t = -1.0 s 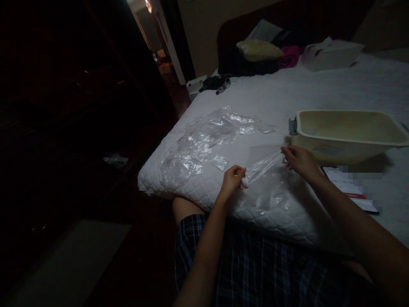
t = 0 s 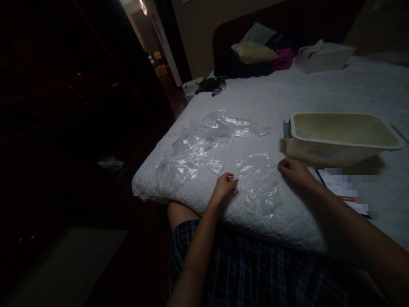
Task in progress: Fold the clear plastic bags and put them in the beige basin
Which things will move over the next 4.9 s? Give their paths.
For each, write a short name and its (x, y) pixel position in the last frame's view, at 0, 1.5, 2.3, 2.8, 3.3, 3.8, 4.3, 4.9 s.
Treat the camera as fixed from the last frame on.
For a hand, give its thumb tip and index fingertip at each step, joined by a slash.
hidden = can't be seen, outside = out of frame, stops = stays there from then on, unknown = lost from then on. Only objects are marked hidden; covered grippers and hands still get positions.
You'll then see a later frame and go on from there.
clear plastic bag: (258, 181) (261, 183) (265, 181) (266, 180) (265, 180) (262, 177) stops
left hand: (239, 179)/(236, 177) (248, 179)/(244, 166) (247, 178)/(242, 165) (245, 177)/(242, 165) (239, 183)/(243, 177) (238, 192)/(245, 185) (240, 191)/(244, 190) (243, 187)/(244, 181)
right hand: (278, 167)/(278, 167) (260, 169)/(258, 157) (244, 207)/(237, 206) (247, 206)/(239, 206) (247, 201)/(241, 200) (247, 195)/(243, 195) (250, 189)/(247, 188) (255, 183)/(256, 180)

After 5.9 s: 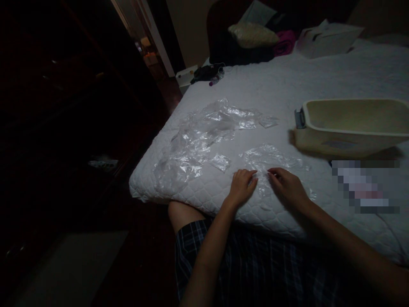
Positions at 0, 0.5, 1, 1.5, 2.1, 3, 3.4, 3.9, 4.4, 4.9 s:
left hand: (258, 180)/(257, 172) (260, 186)/(258, 181) (259, 185)/(258, 177) (258, 185)/(258, 175) (257, 188)/(261, 183) stops
right hand: (270, 175)/(267, 173) (269, 177)/(264, 174) (271, 178)/(269, 174) (275, 177)/(271, 173) (279, 199)/(265, 194) (270, 183)/(265, 181) (268, 175)/(265, 167) (267, 175)/(265, 176) (263, 174)/(260, 176) (263, 175)/(260, 176)

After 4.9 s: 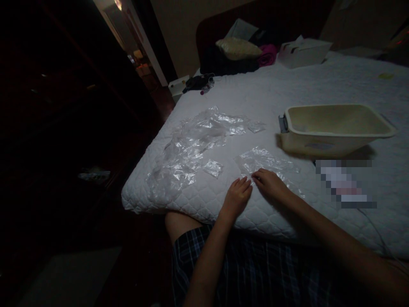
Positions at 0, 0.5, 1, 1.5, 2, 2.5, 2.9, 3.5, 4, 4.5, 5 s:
clear plastic bag: (263, 170) (263, 170) (264, 172) (265, 171) (264, 170) (264, 170) (263, 171) (266, 172) (268, 174) (270, 174) (272, 174)
left hand: (251, 192)/(253, 188) (251, 191)/(254, 187) (250, 190)/(254, 184) (259, 194)/(263, 187) (261, 195)/(264, 189) (260, 195)/(262, 191) (259, 195)/(262, 190) (255, 195)/(259, 188) (265, 200)/(268, 190) (268, 201)/(271, 189) (268, 201)/(270, 185)
right hand: (254, 178)/(252, 179) (264, 178)/(258, 176) (286, 197)/(277, 191) (286, 200)/(273, 193) (271, 180)/(268, 170) (264, 177)/(264, 175) (261, 177)/(260, 177) (280, 180)/(274, 177) (300, 202)/(286, 195) (300, 201)/(287, 196) (301, 207)/(288, 200)

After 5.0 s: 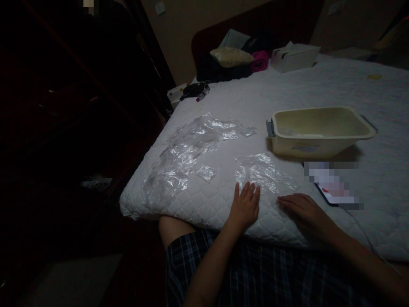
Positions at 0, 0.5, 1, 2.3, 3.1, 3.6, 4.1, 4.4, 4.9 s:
clear plastic bag: (261, 177) (262, 177) (257, 178) (258, 180) (252, 177) (251, 177) (254, 178) (253, 178) (250, 176)
right hand: (290, 210)/(277, 203) (284, 209)/(277, 202) (279, 204)/(271, 197) (262, 190)/(259, 185) (255, 190)/(250, 185) (264, 184)/(260, 180) (293, 189)/(285, 187) (286, 188)/(279, 185) (264, 184)/(260, 179)

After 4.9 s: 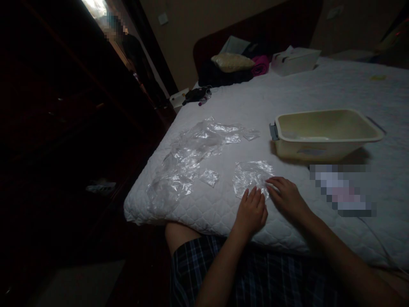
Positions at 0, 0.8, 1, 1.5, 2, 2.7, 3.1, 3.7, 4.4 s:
left hand: (266, 209)/(265, 196) (250, 204)/(250, 191) (251, 207)/(249, 194) (256, 205)/(252, 190) (241, 192)/(241, 183) (237, 174)/(235, 172) (237, 173)/(236, 174) (236, 175)/(235, 173) (233, 177)/(234, 175)
right hand: (270, 188)/(265, 183) (264, 194)/(258, 184) (259, 204)/(254, 189) (259, 190)/(254, 182) (269, 180)/(266, 176) (267, 171)/(267, 171) stops

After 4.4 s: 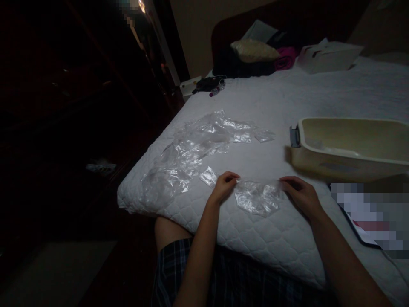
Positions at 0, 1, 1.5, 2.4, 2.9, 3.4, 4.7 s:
left hand: (237, 181)/(239, 178) (242, 187)/(251, 182) (242, 192)/(249, 190) (239, 184)/(235, 185) (239, 189)/(234, 184) (239, 190)/(236, 185) (231, 195)/(237, 193)
right hand: (281, 183)/(280, 181) (273, 193)/(267, 180) (278, 195)/(272, 188) (274, 190)/(276, 192) (271, 189)/(272, 188) (271, 191)/(272, 189) (247, 212)/(246, 191)

